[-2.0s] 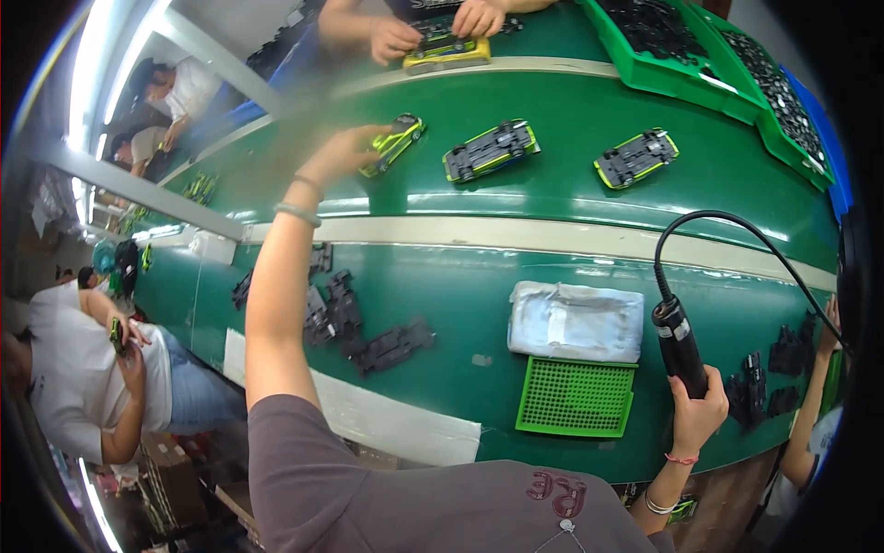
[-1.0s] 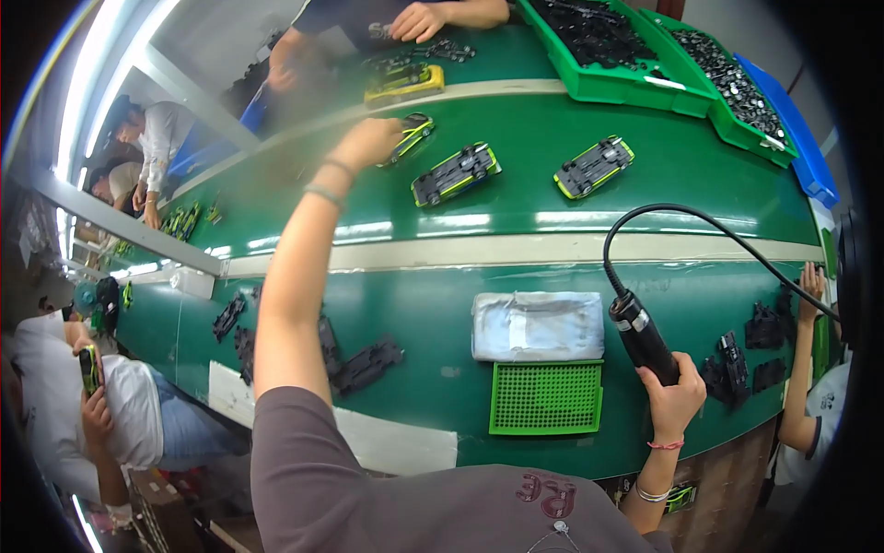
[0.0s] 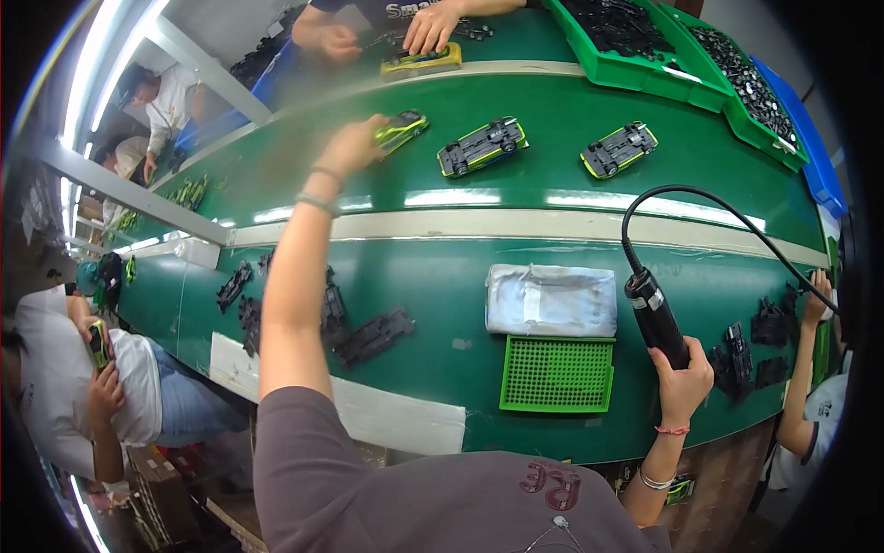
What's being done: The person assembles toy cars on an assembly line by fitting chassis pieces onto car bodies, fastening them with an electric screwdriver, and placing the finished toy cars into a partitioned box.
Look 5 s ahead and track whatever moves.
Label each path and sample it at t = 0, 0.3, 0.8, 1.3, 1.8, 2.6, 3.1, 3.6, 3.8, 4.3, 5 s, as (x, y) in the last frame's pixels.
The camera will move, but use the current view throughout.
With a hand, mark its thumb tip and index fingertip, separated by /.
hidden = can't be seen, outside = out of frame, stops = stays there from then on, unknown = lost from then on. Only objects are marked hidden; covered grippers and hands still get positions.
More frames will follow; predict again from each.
black electric screwdriver: (656, 318) (653, 318) (648, 318) (653, 317) (648, 313) (612, 250) (704, 264) (676, 298) (661, 303) stops
lime green toy car: (395, 134) (328, 177) (520, 46) (385, 261) (488, 201) (408, 255) (375, 266) (375, 239) (338, 221) (294, 199) (333, 149)
pale blue padded car holder: (551, 300) (551, 300) (551, 300) (551, 300) (587, 307) (565, 307) stops
left hand: (381, 154)/(386, 120) (310, 199)/(317, 160) (498, 80)/(493, 46) (353, 280)/(380, 233) (457, 231)/(473, 181) (379, 278)/(403, 243) (356, 281)/(378, 249) (324, 289)/(371, 217) (317, 256)/(326, 201) (297, 210)/(296, 180) (319, 131)/(314, 126)
right hand: (654, 349)/(681, 343) (652, 349)/(681, 340) (648, 348)/(676, 341) (654, 347)/(681, 341) (647, 341)/(676, 339) (616, 296)/(634, 291) (675, 302)/(680, 307) (671, 333)/(689, 325) stops

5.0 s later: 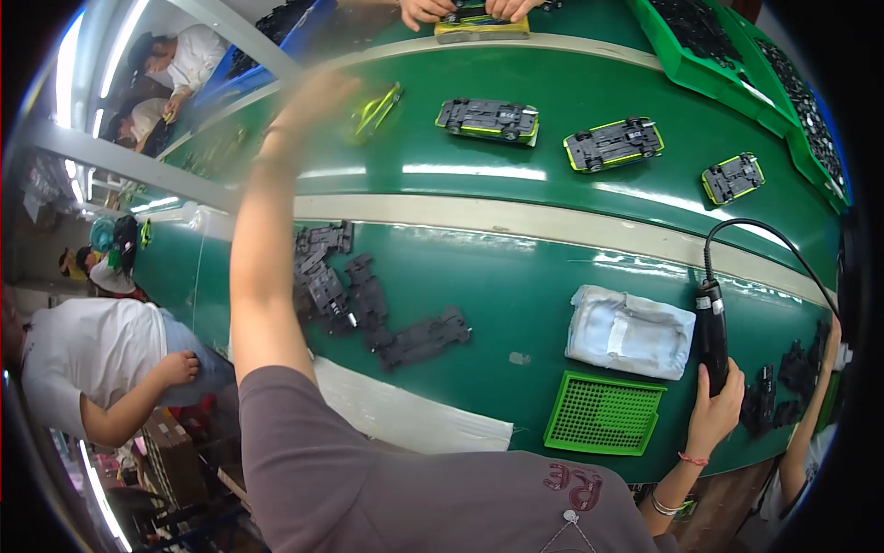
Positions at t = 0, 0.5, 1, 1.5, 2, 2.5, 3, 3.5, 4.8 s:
black electric screwdriver: (711, 336) (712, 336) (711, 335) (710, 338) (722, 321) (720, 307) (707, 326) stops
lime green toy car: (376, 112) (379, 127) (321, 156) (280, 183) (196, 294) (327, 467) (334, 456) hidden hidden
lime green toy car: (488, 120) (488, 120) (488, 120) (488, 120) (488, 120) (488, 120) (488, 120) (537, 119) (653, 335)
left hand: (360, 91)/(354, 84) (380, 129)/(373, 111) (316, 153)/(315, 120) (292, 172)/(289, 151) (124, 311)/(132, 250) (310, 449)/(319, 461) (282, 422)/(280, 421) (513, 132)/(518, 102) (617, 348)/(651, 329)
right hand: (710, 367)/(729, 360) (710, 366)/(731, 358) (708, 365)/(728, 358) (708, 368)/(728, 359) (714, 353)/(736, 341) (714, 338)/(738, 323) (703, 359)/(727, 348) (699, 362)/(725, 348) (696, 361)/(721, 350)

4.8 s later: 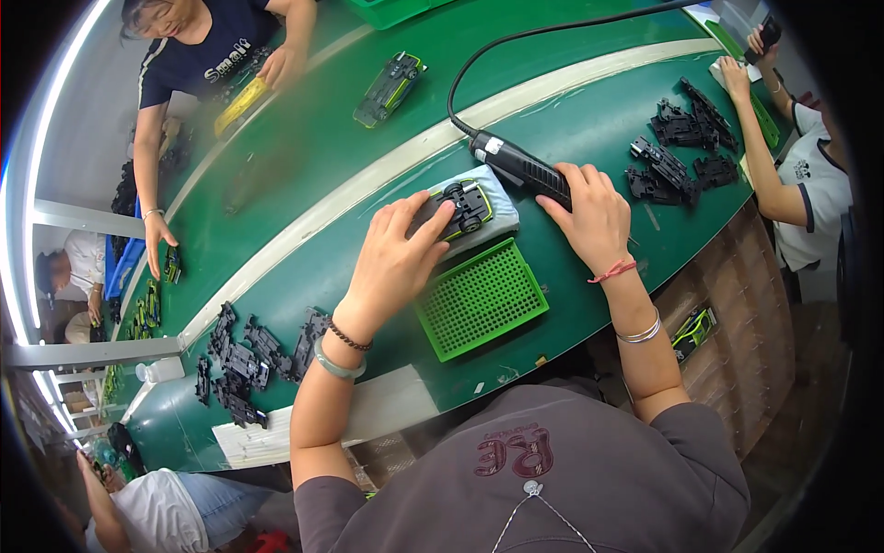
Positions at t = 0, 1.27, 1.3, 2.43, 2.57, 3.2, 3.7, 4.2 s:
black electric screwdriver: (525, 169) (666, 204) (667, 203) (638, 235) (640, 238) (665, 222) (538, 100) (640, 197)
left hand: (442, 247)/(447, 210) (461, 264)/(455, 206) (459, 261)/(454, 205) (451, 255)/(452, 206) unknown
right hand: (548, 199)/(562, 170) (673, 272)/(595, 159) (674, 272)/(592, 165) (680, 305)/(561, 242) (677, 312)/(562, 243) (716, 296)/(574, 225) (616, 138)/(472, 130) (726, 258)/(548, 195)

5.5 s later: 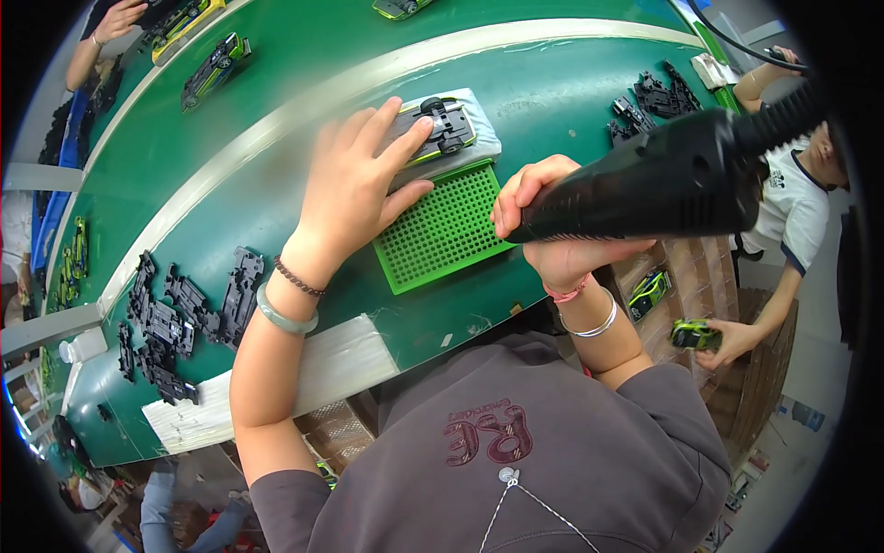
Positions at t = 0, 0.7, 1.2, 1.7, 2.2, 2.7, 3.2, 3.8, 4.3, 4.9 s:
black electric screwdriver: (638, 187) (652, 49) (576, 34) (508, 31) (558, 36) (656, 194) (652, 199) (695, 188) (702, 162) outside
lime green toy car: hidden (425, 132) (421, 132) (424, 131) (424, 134) (425, 133) (423, 133) (419, 134) (404, 134) (384, 148)
right hand: (671, 254)/(523, 192) (722, 131)/(537, 49) unknown

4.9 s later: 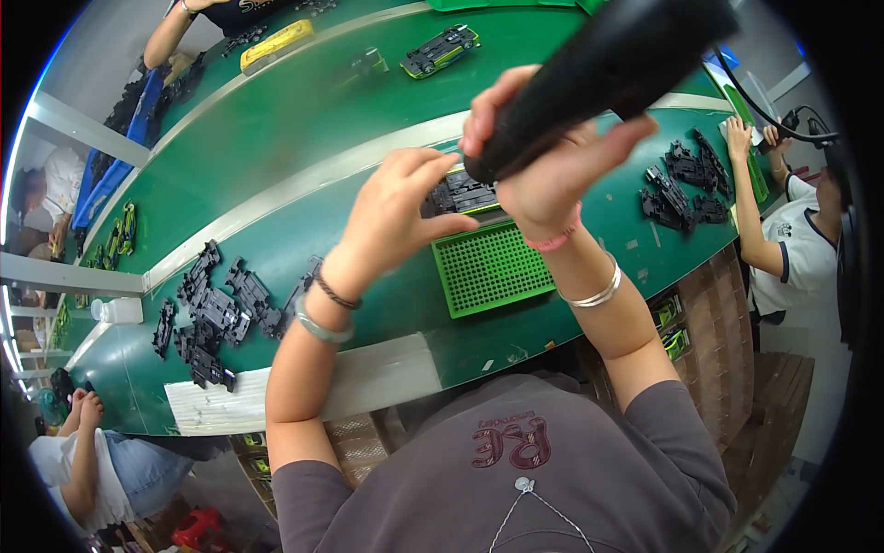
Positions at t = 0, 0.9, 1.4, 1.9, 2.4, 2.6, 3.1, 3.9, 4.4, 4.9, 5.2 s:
black electric screwdriver: (594, 80) (434, 103) (438, 78) (644, 164) (647, 164) (635, 162) (636, 168) (627, 149) (626, 146) (634, 145) (638, 150)
lime green toy car: (463, 194) (469, 194) (475, 191) (308, 142) (196, 196) (242, 139) (222, 164) (270, 495) (255, 488) (305, 459) (307, 457)
left hand: (463, 222)/(451, 168) (435, 230)/(428, 175) (435, 232)/(427, 175) (276, 140)/(272, 105) (212, 187)/(201, 172) (245, 111)/(235, 98) (214, 181)/(217, 157) (275, 508)/(261, 496) (258, 508)/(247, 487) (299, 455)/(301, 467) (297, 453)/(304, 463)
right hand: (667, 140)/(491, 105) (487, 102)/(396, 148) (513, 94)/(405, 136) (686, 197)/(611, 149) (674, 148)/(657, 117) (668, 148)/(653, 117) (690, 145)/(660, 109) (677, 89)/(648, 88) (677, 90)/(647, 86) (684, 90)/(654, 85) (694, 99)/(661, 91)

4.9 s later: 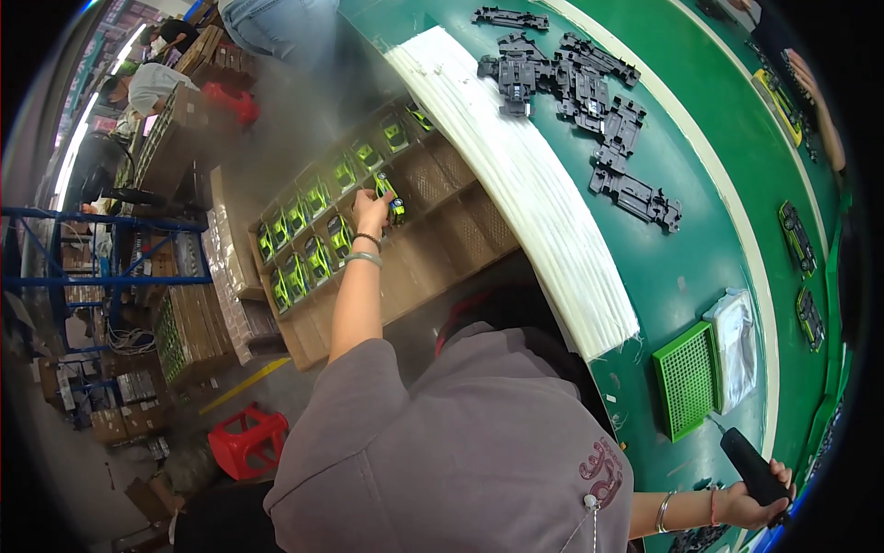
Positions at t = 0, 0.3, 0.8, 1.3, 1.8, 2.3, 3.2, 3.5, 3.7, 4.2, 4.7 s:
black electric screwdriver: (754, 470) (751, 475) (755, 471) (737, 480) (758, 487) (762, 490) (761, 492) (758, 482) (761, 479) (726, 523) (726, 500)
lime green toy car: (797, 238) (797, 238) (797, 238) (797, 238) (797, 238) (797, 256) (735, 354) stops
left hand: (391, 191)/(374, 194) (393, 188)/(379, 196) (379, 176)/(378, 183) (396, 186)/(385, 196) (745, 186)/(760, 166) (785, 255)/(799, 248) (714, 344)/(741, 356) stops

